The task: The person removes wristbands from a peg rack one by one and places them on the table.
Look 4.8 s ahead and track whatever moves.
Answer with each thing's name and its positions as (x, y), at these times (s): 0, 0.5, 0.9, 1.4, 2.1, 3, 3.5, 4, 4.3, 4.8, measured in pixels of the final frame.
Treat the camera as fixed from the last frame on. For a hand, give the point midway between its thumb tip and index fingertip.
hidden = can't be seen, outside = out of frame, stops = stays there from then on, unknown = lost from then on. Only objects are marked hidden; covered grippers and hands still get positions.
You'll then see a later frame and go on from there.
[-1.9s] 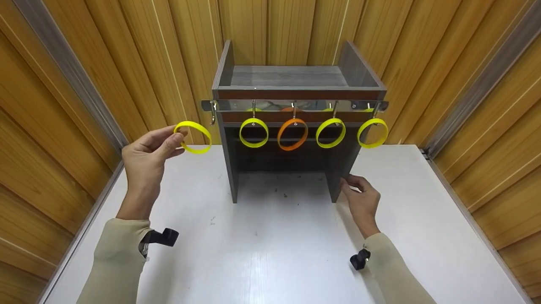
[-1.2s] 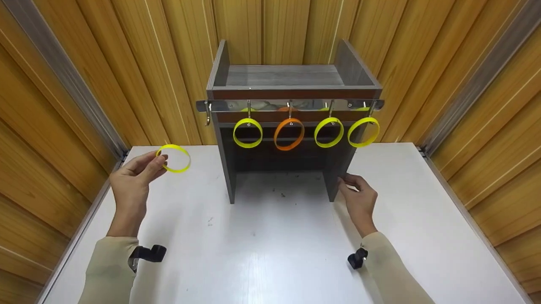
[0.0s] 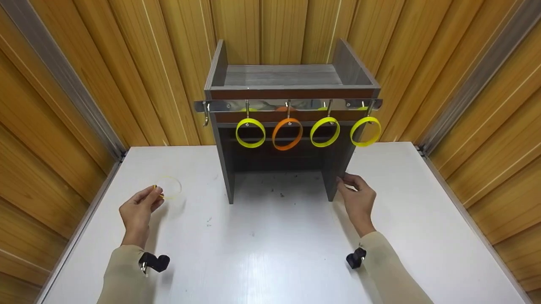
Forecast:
yellow wristband: (167, 188) (169, 197) (171, 202) (161, 206) stops
left hand: (162, 190) (163, 200) (164, 204) (156, 210) (154, 210) (176, 178) (193, 165) (209, 156) (217, 150) (224, 145)

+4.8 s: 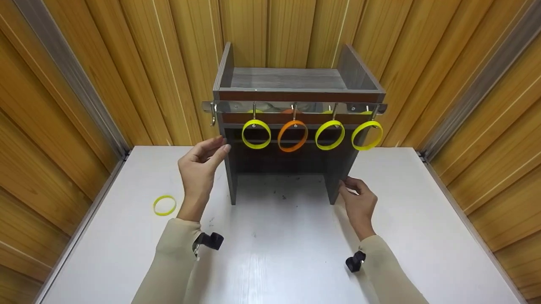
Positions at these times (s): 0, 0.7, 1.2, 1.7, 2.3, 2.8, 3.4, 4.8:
yellow wristband: (256, 134) (256, 134) (254, 135) (252, 136) (250, 135) (238, 136) (214, 145) (190, 180)
left hand: (229, 145) (243, 142) (247, 141) (244, 140) (240, 134) (226, 134) (202, 144) (182, 182)

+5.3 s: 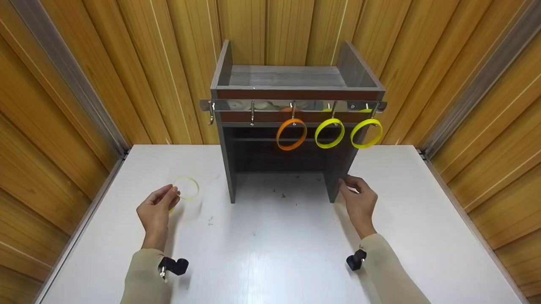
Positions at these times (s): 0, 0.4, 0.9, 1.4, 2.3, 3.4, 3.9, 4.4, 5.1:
yellow wristband: (186, 187) (184, 196) (186, 204) (186, 204) (186, 205) hidden (186, 206) stops
left hand: (178, 189) (177, 198) (180, 206) (180, 208) (180, 204) (220, 164) (244, 154) (259, 150) (274, 145)

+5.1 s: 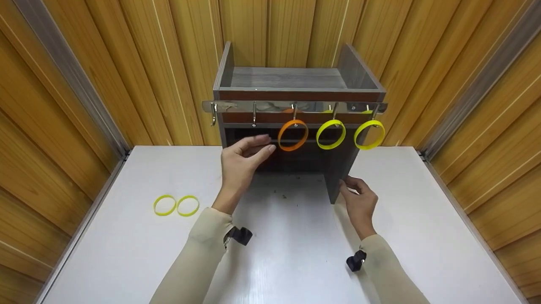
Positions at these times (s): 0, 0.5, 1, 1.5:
left hand: (276, 146) (284, 145) (285, 143) (283, 136)

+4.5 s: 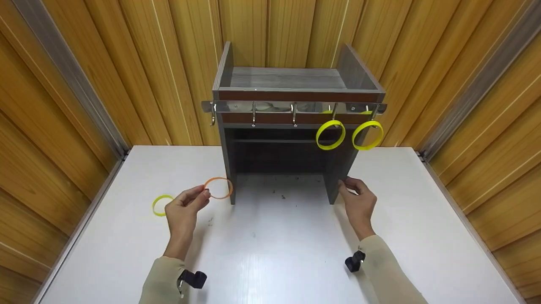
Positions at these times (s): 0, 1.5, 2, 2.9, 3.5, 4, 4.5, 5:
orange wristband: (218, 187) (206, 204) (207, 205) stops
left hand: (210, 192) (201, 207) (202, 209) (202, 213) (197, 204) (210, 188) (226, 176) (249, 166)

